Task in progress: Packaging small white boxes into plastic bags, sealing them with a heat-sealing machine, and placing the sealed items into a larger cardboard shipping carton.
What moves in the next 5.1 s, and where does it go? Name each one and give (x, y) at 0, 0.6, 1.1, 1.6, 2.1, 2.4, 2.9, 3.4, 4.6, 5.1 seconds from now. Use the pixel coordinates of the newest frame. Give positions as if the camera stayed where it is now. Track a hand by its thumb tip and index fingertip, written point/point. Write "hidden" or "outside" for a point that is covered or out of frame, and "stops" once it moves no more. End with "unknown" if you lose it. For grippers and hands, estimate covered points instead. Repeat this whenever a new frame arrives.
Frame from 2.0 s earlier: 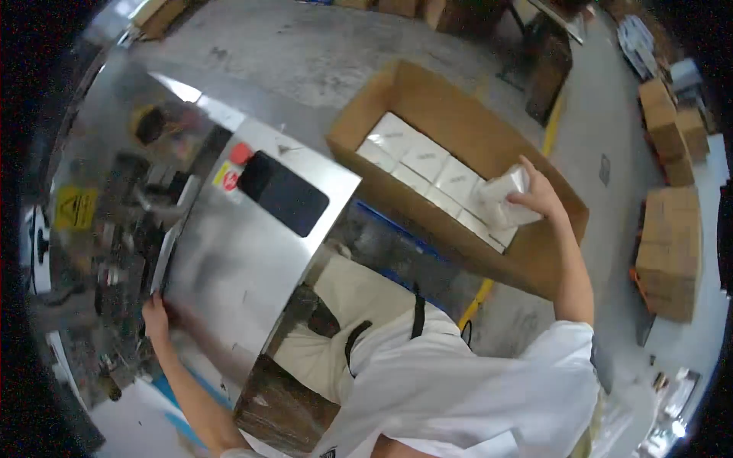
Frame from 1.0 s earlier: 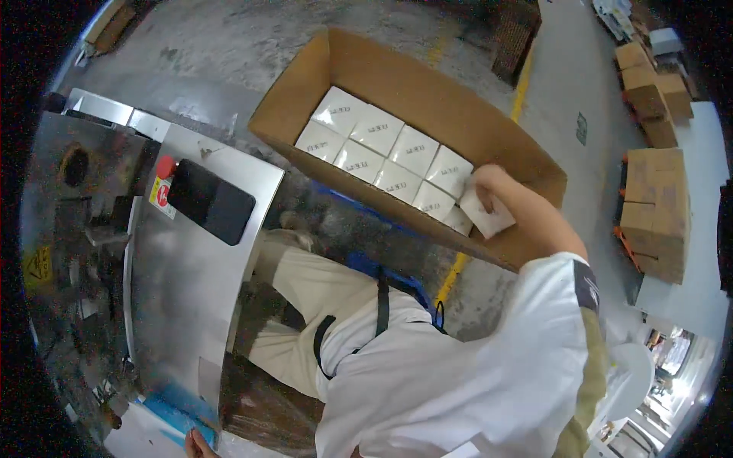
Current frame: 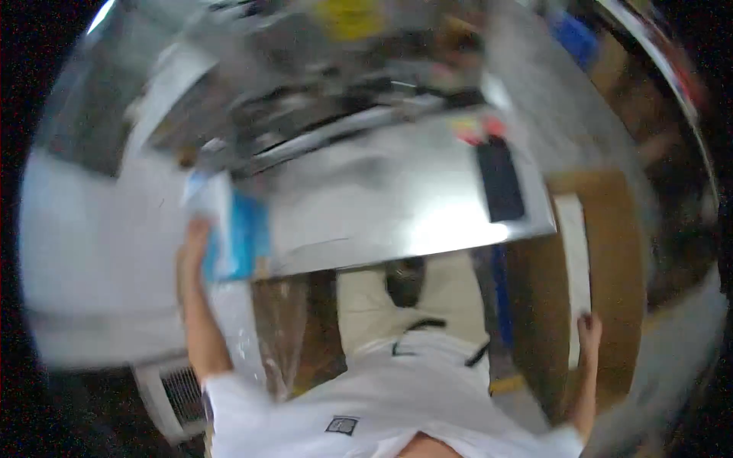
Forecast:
clear plastic bag: hidden (207, 178) (342, 275) (360, 256) (345, 210) (332, 144) (348, 155) (345, 154) hidden hidden
left hand: (209, 225)/(205, 219) (206, 199)/(208, 192) (330, 266)/(331, 277) (352, 267)/(354, 258) (317, 217)/(322, 220) (309, 132)/(311, 135) (351, 151)/(335, 135) (368, 211)/(344, 189) (338, 205)/(306, 193) (329, 199)/(304, 188)
right hand: (584, 320)/(585, 315) (577, 227)/(584, 205) (348, 248)/(348, 242) (378, 258)/(376, 248) (378, 207)/(381, 202) (362, 123)/(369, 123) (346, 132)/(343, 109) (338, 123)/(337, 98) (367, 164)/(364, 144) (397, 186)/(400, 166)

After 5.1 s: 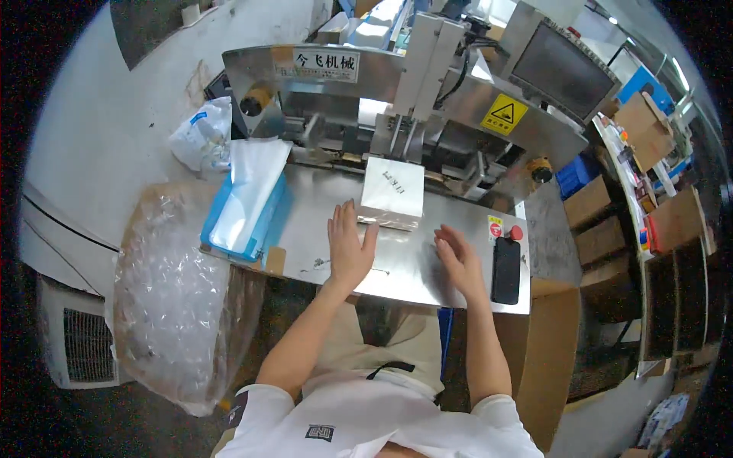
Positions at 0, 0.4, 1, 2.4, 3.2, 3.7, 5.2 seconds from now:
white wrapped box: (392, 192) (396, 196) (417, 241) (491, 419) (497, 425) hidden hidden
clear plastic bag: hidden hidden hidden hidden hidden (256, 172) (408, 315)
left hand: (375, 227)/(353, 203) (386, 202)/(372, 188) (370, 247)/(366, 210) (388, 206)/(387, 196) (180, 207)/(169, 198) (260, 172)/(245, 162) (403, 326)/(405, 313)
right hand: (444, 245)/(446, 229) (415, 204)/(418, 195) (421, 275)/(450, 233) (504, 427)/(506, 425) (480, 412)/(481, 411) (532, 375)/(533, 369) (419, 327)/(425, 321)

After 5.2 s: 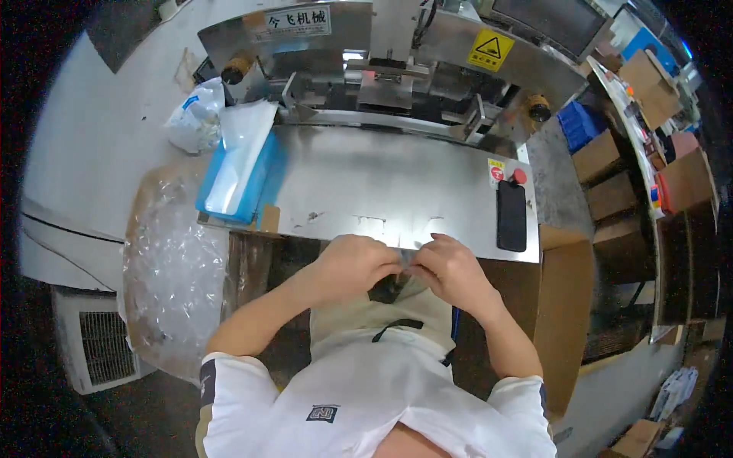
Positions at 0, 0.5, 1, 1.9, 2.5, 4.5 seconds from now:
clear plastic bag: (405, 261) (388, 202) (389, 129) (383, 135) (387, 132) hidden
left hand: (401, 272)/(402, 258) (359, 191)/(354, 190) (385, 94)/(379, 92) (390, 200)/(369, 172) (377, 191)/(346, 163) (387, 128)/(386, 126)
right hand: (419, 274)/(424, 267) (430, 207)/(428, 207) (430, 100)/(432, 102) (400, 111)/(405, 92) (405, 103)/(408, 88) (527, 291)/(546, 252)

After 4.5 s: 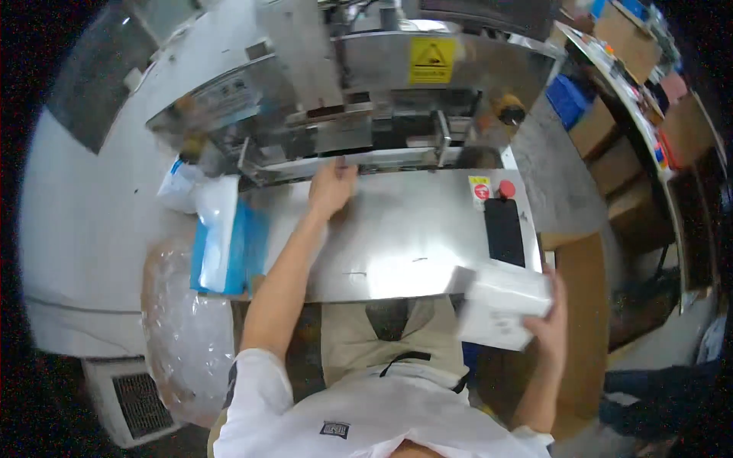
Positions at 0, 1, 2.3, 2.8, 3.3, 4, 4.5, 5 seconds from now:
white wrapped box: (504, 305) (522, 261) hidden hidden hidden hidden hidden hidden
clear plastic bag: hidden hidden (354, 306) (365, 307) (369, 301) (348, 184) (350, 180) (350, 175)
left hand: (352, 168)/(352, 165) (192, 247)/(194, 237) (329, 295)/(331, 282) (353, 310)/(349, 287) (336, 297)/(336, 291) (317, 127)/(317, 127) (379, 253)/(351, 222) (376, 253)/(346, 224)
right hand: (525, 319)/(545, 267) (525, 278)/(516, 285) (373, 277)/(367, 255) (383, 307)/(384, 301) (415, 302)/(410, 295) (367, 142)/(369, 137) (363, 151)/(362, 127) (365, 140)/(365, 119)

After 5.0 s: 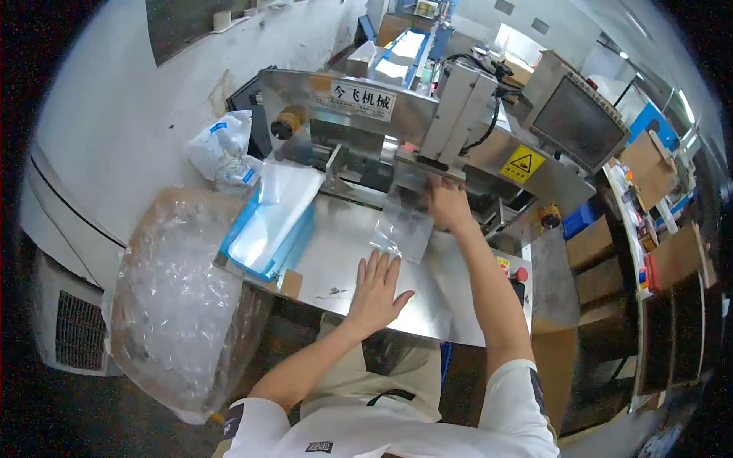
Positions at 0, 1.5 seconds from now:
left hand: (413, 293)/(399, 260) (394, 221)/(375, 217)
right hand: (431, 197)/(437, 180) (442, 243)/(445, 233)

